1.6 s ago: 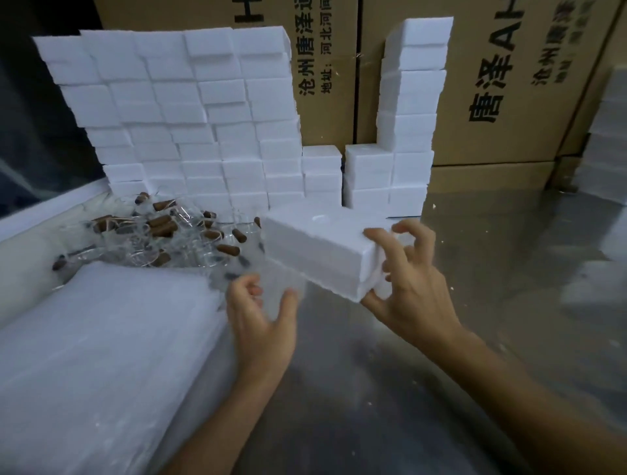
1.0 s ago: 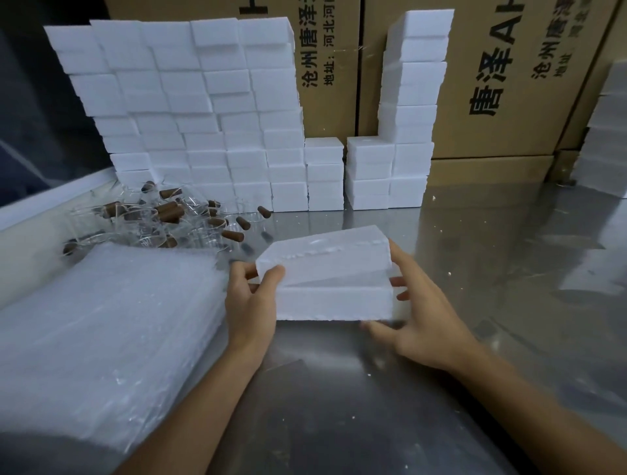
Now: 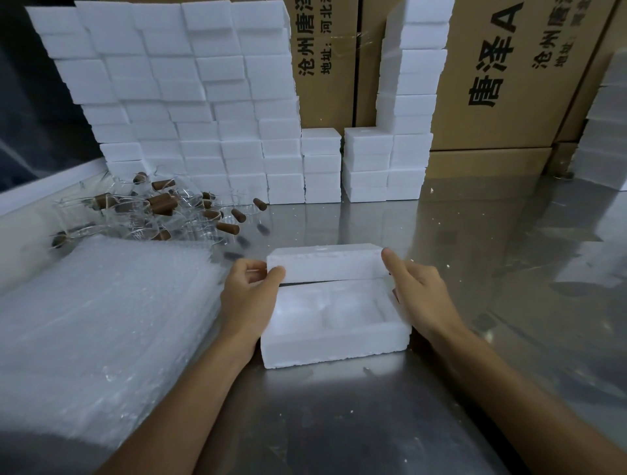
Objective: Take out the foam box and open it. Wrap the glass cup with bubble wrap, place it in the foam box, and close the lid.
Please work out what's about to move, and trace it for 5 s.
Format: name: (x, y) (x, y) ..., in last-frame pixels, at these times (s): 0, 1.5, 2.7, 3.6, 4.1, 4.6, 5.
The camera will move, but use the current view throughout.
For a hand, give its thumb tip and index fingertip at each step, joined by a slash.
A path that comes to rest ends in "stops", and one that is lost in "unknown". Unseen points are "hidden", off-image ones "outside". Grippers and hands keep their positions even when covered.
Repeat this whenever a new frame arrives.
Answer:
white foam box lid: (328, 263) (312, 260) (280, 252) (313, 265) stops
glass cup with wooden handle: (244, 199) (244, 199) (254, 194) (342, 265) (348, 266) (350, 261) (363, 254)
bubble wrap sheet: (103, 328) (103, 328) (103, 328) (103, 328) (103, 328) (103, 322) (123, 289)
left hand: (280, 263)/(271, 261) (291, 262)/(285, 256) (291, 262)/(286, 256) (351, 298)/(328, 243) (314, 287)/(317, 217) (183, 266)/(163, 268) (216, 230)/(219, 225)
right hand: (385, 250)/(391, 290) (338, 245)/(346, 233) (281, 201)/(276, 195) (370, 254)/(357, 237) (336, 297)/(353, 239) (340, 289)/(361, 241) (347, 281)/(375, 249)

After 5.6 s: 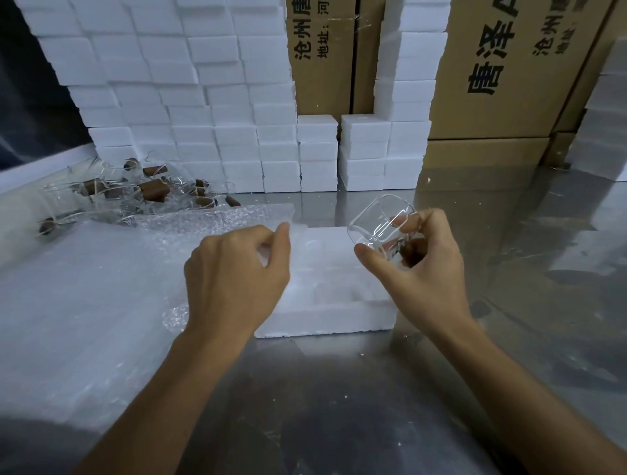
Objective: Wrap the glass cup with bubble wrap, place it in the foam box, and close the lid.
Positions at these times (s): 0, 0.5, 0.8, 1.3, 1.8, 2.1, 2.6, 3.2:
glass cup with wooden handle: (383, 228) (384, 227) (383, 227) (381, 223) (351, 232) (361, 232) (372, 225) (358, 246)
bubble wrap sheet: (191, 264) (220, 189) (237, 214) (258, 197) (301, 190) (318, 192) (338, 192) (330, 230)
left hand: (284, 222)/(277, 253) (235, 245)/(269, 215) (271, 224)/(267, 257) (273, 265)/(295, 214) (293, 275)/(314, 203) (310, 285)/(358, 209) (358, 311)/(409, 251) (229, 212)/(227, 186)
right hand: (358, 248)/(396, 231) (360, 246)/(398, 230) (356, 249)/(396, 235) (441, 209)/(392, 241) (367, 218)/(343, 209) (371, 219)/(351, 206) (359, 253)/(352, 225) (384, 223)/(345, 208)

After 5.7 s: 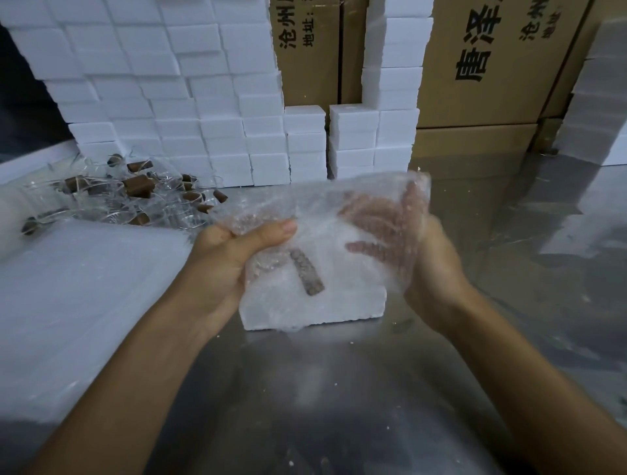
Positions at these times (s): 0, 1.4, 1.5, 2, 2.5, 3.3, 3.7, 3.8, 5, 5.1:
glass cup with wooden handle: (289, 245) (325, 260) (319, 261) (303, 259) (314, 263) (333, 256) (346, 261) (346, 266) (311, 244) (312, 246)
bubble wrap sheet: (323, 240) (353, 203) (347, 202) (323, 224) (312, 251) (330, 256) (348, 260) (348, 263) (321, 240) (321, 242)
left hand: (294, 232)/(296, 226) (340, 253)/(340, 226) (333, 251)/(328, 224) (290, 207)/(319, 208) (280, 204)/(328, 218) (276, 227)/(270, 218) (337, 242)/(351, 236) (360, 257)/(366, 267) (332, 262)/(315, 207) (341, 265)/(320, 208)
right hand: (416, 162)/(343, 199) (371, 207)/(374, 218) (379, 201)/(388, 200) (343, 229)/(352, 193) (347, 226)/(358, 265) (382, 205)/(381, 248) (397, 205)/(389, 248) (402, 203)/(392, 246) (351, 228)/(337, 205) (349, 238)/(342, 212)

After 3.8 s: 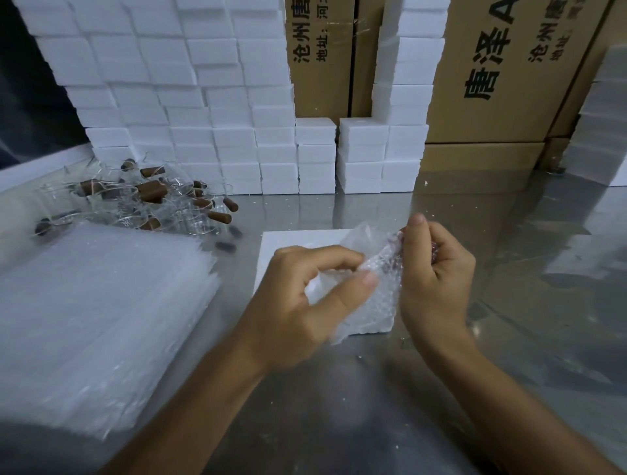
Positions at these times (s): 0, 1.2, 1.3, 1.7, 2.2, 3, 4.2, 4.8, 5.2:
glass cup with wooden handle: (358, 279) (325, 257) (326, 259) (325, 275) (323, 286) (321, 283) (345, 271) (342, 275) (336, 267)
bubble wrap sheet: (361, 277) (335, 253) (335, 255) (328, 275) (328, 291) (326, 283) (350, 271) (347, 273) (342, 265)
left hand: (376, 273)/(380, 283) (347, 277)/(330, 220) (356, 280)/(335, 222) (363, 295)/(341, 249) (359, 315)/(332, 247) (331, 228)/(342, 265) (324, 256)/(336, 257) (332, 273)/(339, 248) (333, 285)/(327, 238)
right hand: (415, 219)/(404, 261) (365, 243)/(350, 219) (363, 253)/(356, 227) (342, 262)/(349, 248) (354, 296)/(343, 311) (312, 328)/(317, 269) (353, 296)/(321, 258) (345, 296)/(328, 254) (339, 294)/(339, 241)

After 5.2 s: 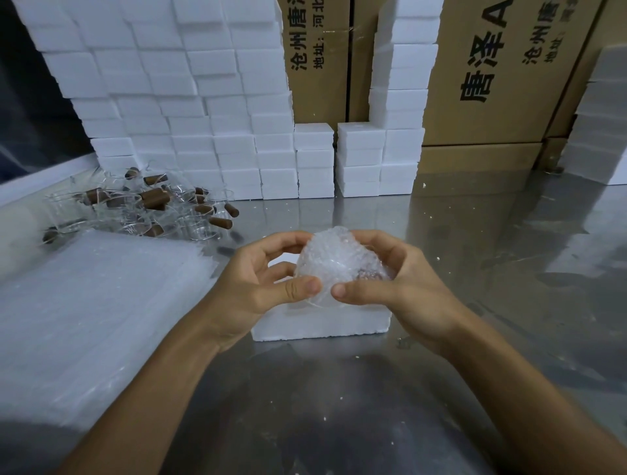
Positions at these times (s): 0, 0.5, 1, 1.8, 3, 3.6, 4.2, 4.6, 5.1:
white foam box lid: (286, 259) (286, 259) (286, 259) (286, 259) (286, 259) (286, 259) (286, 259) (286, 259) (325, 224)
glass cup with wooden handle: (331, 269) (328, 261) (323, 261) (325, 247) (297, 278) (312, 278) stops
bubble wrap sheet: (337, 267) (335, 260) (330, 260) (332, 247) (304, 277) (319, 278) stops
left hand: (327, 287)/(322, 242) (332, 298)/(312, 235) (323, 292)/(301, 236) (321, 299)/(286, 223) (313, 299)/(299, 249) (318, 285)/(306, 252) (320, 286)/(306, 257) (285, 253)/(261, 241) (259, 230)/(263, 205)
right hand: (334, 295)/(334, 245) (332, 294)/(345, 232) (330, 289)/(345, 230) (374, 243)/(373, 240) (347, 279)/(344, 270) (357, 277)/(352, 270) (359, 278)/(350, 271) (385, 243)/(374, 239) (425, 218)/(398, 210)

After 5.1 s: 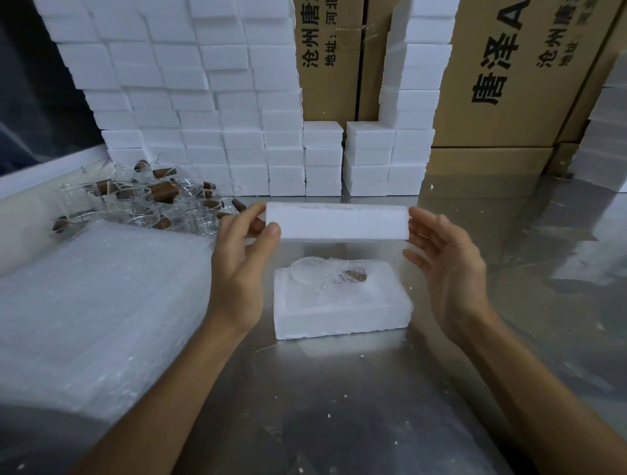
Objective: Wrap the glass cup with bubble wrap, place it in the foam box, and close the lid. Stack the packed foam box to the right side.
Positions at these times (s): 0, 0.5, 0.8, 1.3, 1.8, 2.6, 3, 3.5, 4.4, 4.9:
white foam box lid: (337, 222) (343, 269) (338, 266) (338, 269) (337, 268) (337, 269) (337, 270) (334, 239) (364, 178) (371, 103)
white foam box base: (341, 304) (341, 304) (339, 315) (334, 319) (333, 318) (334, 317) (333, 320) (324, 277) (350, 196) (362, 123)
left hand: (269, 226)/(273, 202) (299, 266)/(282, 274) (302, 247)/(286, 253) (298, 302)/(289, 253) (304, 309)/(287, 254) (291, 312)/(291, 254) (293, 311)/(291, 253) (317, 259)/(290, 243) (316, 286)/(309, 289) (317, 281)/(303, 284)
right hand: (435, 220)/(408, 211) (408, 270)/(395, 261) (376, 257)/(383, 254) (361, 306)/(375, 252) (363, 309)/(372, 252) (376, 313)/(373, 250) (379, 318)/(371, 252) (362, 289)/(378, 231) (365, 243)/(387, 179) (373, 144)/(380, 95)

